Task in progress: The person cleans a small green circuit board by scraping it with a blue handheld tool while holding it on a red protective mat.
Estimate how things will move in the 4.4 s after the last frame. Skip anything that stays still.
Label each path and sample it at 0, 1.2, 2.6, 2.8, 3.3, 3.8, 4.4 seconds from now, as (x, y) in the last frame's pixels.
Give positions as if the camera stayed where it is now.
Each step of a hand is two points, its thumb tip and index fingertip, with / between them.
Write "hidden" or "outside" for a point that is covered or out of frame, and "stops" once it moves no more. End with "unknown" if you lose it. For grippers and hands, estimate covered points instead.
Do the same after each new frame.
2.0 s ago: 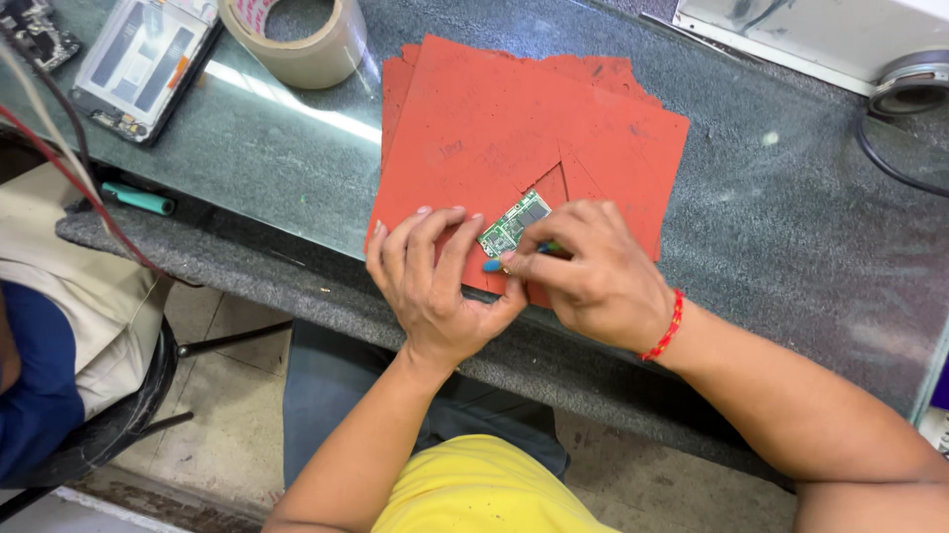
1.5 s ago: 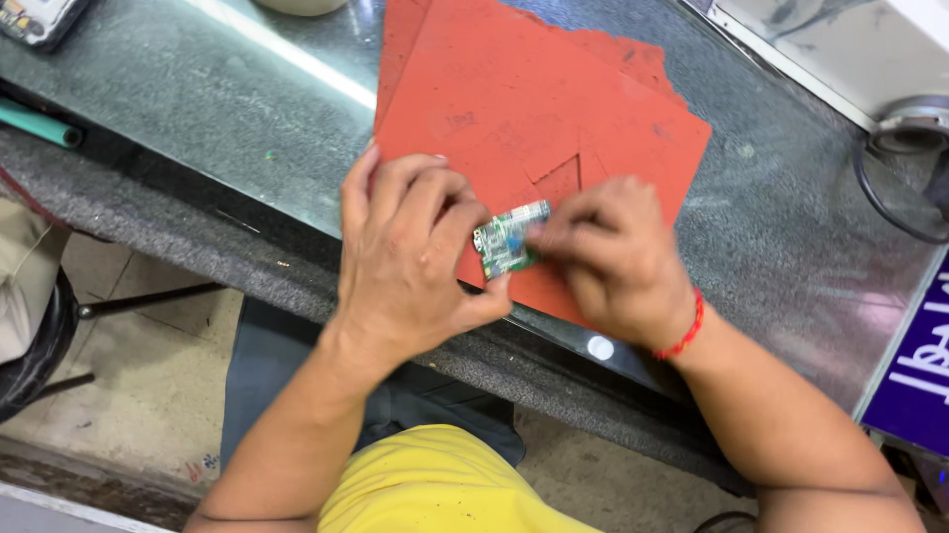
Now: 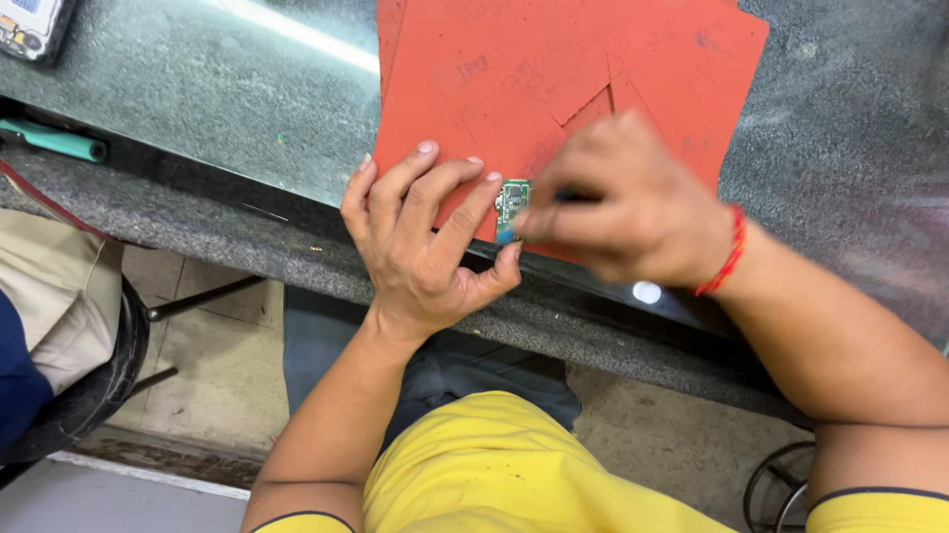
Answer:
small green circuit board: (522, 209) (534, 207) (530, 201) (521, 202) (527, 200) (517, 198) (522, 188)
blue-tipped scraping tool: (515, 230) (557, 233) (536, 196) (512, 209) (529, 175) (516, 230) (508, 212)
right hand: (541, 244)/(524, 234) (603, 227)/(574, 231) (580, 194)/(548, 196) (562, 228)/(538, 217) (577, 183)/(537, 183) (548, 232)/(526, 226) (550, 225)/(520, 210)

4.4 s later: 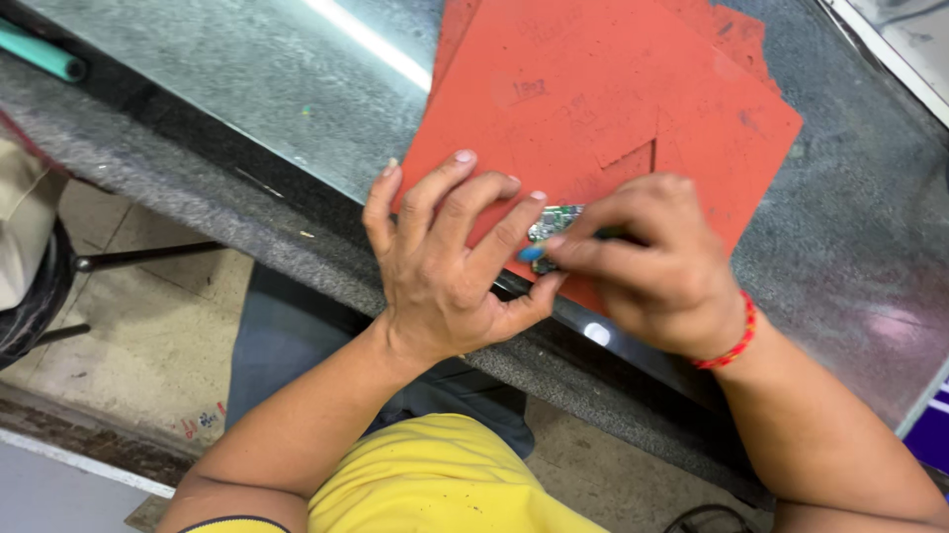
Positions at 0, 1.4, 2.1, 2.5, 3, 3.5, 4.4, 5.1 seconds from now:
small green circuit board: (559, 231) (581, 227) (570, 224) (581, 217) (578, 222) (573, 250) (569, 232) (589, 252)
blue-tipped scraping tool: (540, 252) (612, 199) (544, 225) (595, 199) (575, 215) (541, 221) (592, 203) (598, 195)
left hand: (558, 267)/(535, 200) (562, 266)/(525, 205) (560, 260)/(526, 207) (560, 260)/(525, 204) (564, 257)/(531, 200) (564, 263)/(528, 212) (553, 258)/(517, 204) (374, 276)/(375, 247)
right hand: (576, 272)/(556, 253) (643, 204)/(626, 198) (572, 261)/(563, 242) (630, 210)/(611, 204) (608, 222)/(583, 211) (590, 243)/(567, 240) (635, 211)/(609, 209) (636, 194)/(621, 198)

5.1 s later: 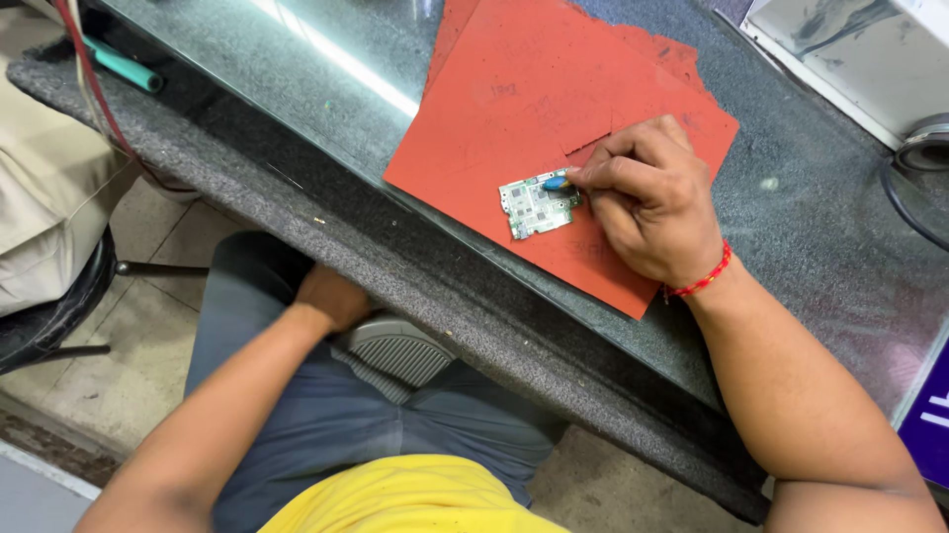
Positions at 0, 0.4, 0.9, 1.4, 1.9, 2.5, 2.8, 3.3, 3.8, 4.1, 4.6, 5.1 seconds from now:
small green circuit board: (538, 204) (538, 204) (538, 204) (538, 204) (538, 204) (533, 189) (523, 190) (516, 199) (524, 189) (532, 191) (526, 210) (520, 193)
blue-tipped scraping tool: (564, 182) (560, 187) (560, 187) (575, 180) (571, 204) (582, 182) (553, 192) (543, 190) (561, 202) (553, 242) (577, 208) (545, 208)
left hand: (382, 291)/(386, 267) (387, 221)/(381, 191) (359, 345)/(290, 335) (344, 296)/(320, 264) (437, 363)/(415, 358) (523, 232)/(499, 165) (522, 235)/(499, 167) (512, 232)/(492, 177) (508, 227)/(497, 169) (509, 223)/(523, 172) (531, 252)/(519, 196) (521, 240)/(499, 184)
right hand: (595, 183)/(581, 182) (592, 194)/(575, 190) (591, 199)/(577, 199) (596, 186)/(588, 181) (601, 218)/(584, 204) (604, 186)/(590, 176) (589, 200)/(556, 185) (579, 201)/(550, 191) (600, 208)/(572, 202) (592, 249)/(564, 235) (610, 226)/(584, 211) (593, 225)/(555, 204)

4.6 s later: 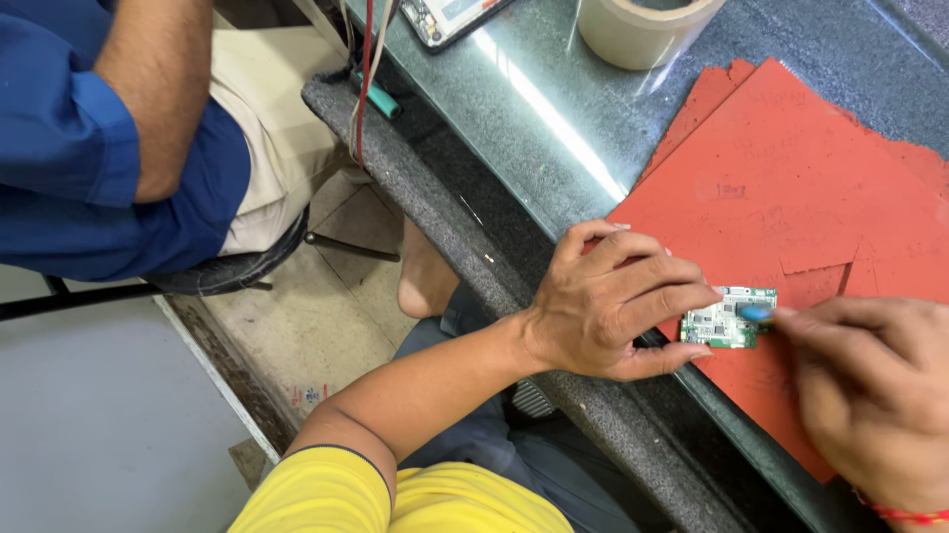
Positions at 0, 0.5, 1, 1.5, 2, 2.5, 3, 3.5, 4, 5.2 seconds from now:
small green circuit board: (727, 317) (727, 294) (718, 281) (720, 290) (730, 286) (729, 282) (711, 284) (700, 289) (702, 289) (729, 294)
blue-tipped scraping tool: (765, 314) (728, 304) (681, 305) (688, 308) (715, 334) (743, 321) (694, 298) (666, 307) (695, 287) (726, 317)
left hand: (706, 350)/(714, 294) (698, 333)/(693, 273) (688, 321)/(691, 263) (696, 328)/(681, 262) (696, 322)/(692, 261) (689, 316)/(696, 257) (692, 320)/(676, 260) (678, 319)/(668, 259) (676, 321)/(659, 294) (688, 326)/(682, 279)
right hand: (800, 345)/(774, 321) (778, 338)/(745, 307) (729, 326)/(697, 310) (734, 334)/(708, 312) (766, 356)/(739, 333) (772, 331)/(759, 321) (731, 319)/(710, 300) (719, 335)/(684, 318) (740, 304)/(710, 288) (777, 341)/(758, 330)

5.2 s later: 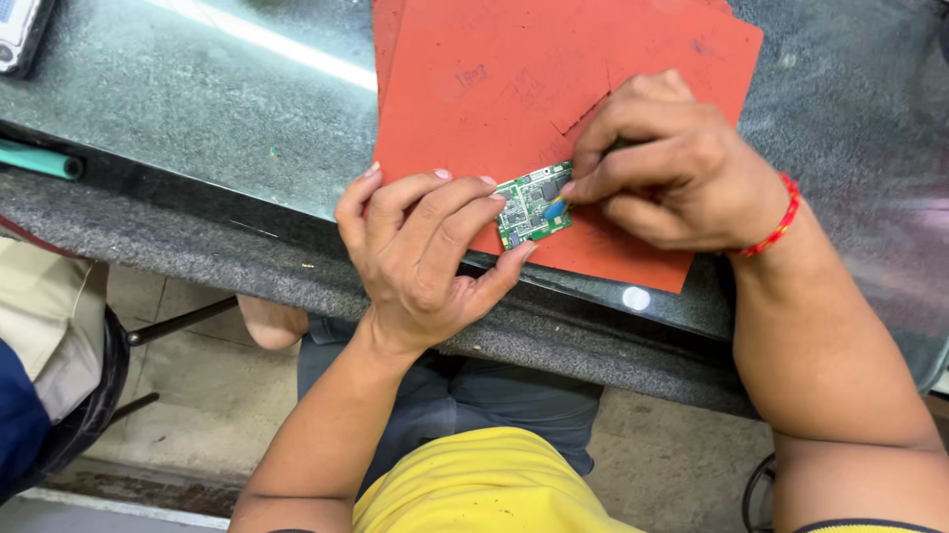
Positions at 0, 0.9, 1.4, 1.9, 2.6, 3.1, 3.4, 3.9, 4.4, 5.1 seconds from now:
small green circuit board: (534, 204) (525, 218) (531, 215) (528, 212) (584, 203) (520, 186) (513, 194) (521, 191) stops
blue-tipped scraping tool: (560, 204) (506, 216) (533, 177) (524, 177) (585, 98) (560, 121) (528, 159) (526, 149) (533, 168) (559, 208)
left hand: (528, 238)/(495, 199) (536, 243)/(494, 197) (536, 245)/(495, 198) (537, 239)/(490, 187) (557, 242)/(505, 152) (522, 228)/(474, 163) (512, 233)/(477, 193) (518, 230)/(471, 174) (518, 229)/(479, 174) (518, 232)/(480, 176)
right hand: (613, 202)/(591, 204) (557, 224)/(541, 216) (581, 185)/(555, 184) (559, 179)/(535, 174) (618, 99)/(607, 106) (599, 124)/(581, 124) (565, 167)/(534, 161) (564, 142)/(534, 143) (582, 172)/(541, 172) (610, 200)/(585, 208)

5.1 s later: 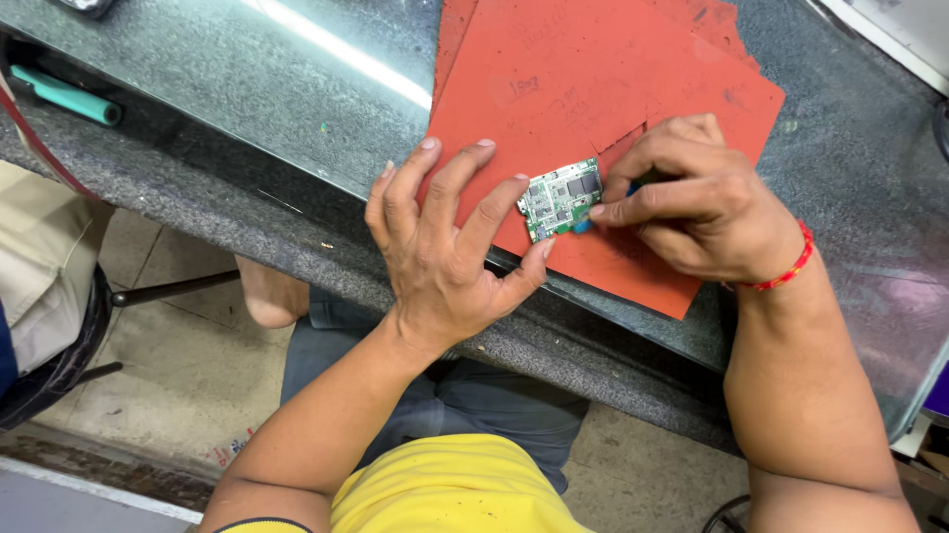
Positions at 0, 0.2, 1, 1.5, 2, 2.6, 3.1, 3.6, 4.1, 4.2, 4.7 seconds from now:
small green circuit board: (560, 198) (558, 197) (549, 201) (555, 200) (555, 189) (553, 194) (546, 199) (554, 189) (543, 187) (546, 189) (532, 188)
blue-tipped scraping tool: (589, 222) (588, 225) (547, 192) (576, 164) (590, 163) (584, 165) (542, 195) (587, 192) (532, 221) (558, 180) (508, 214)
left hand: (548, 240)/(519, 182) (548, 239)/(522, 182) (545, 237)/(514, 175) (546, 236)/(511, 178) (541, 233)/(508, 177) (543, 235)/(508, 177) (541, 238)/(505, 177) (541, 233)/(506, 176) (535, 231)/(504, 172) (536, 231)/(502, 173) (532, 229)/(507, 165)
right hand: (639, 220)/(615, 225) (639, 225)/(610, 230) (593, 202)/(563, 202) (607, 165)/(589, 172) (622, 178)/(599, 182) (608, 166)/(597, 167) (597, 196)/(565, 202) (632, 189)/(607, 198) (594, 226)/(565, 233) (599, 180)/(574, 189) (554, 245)/(537, 228)

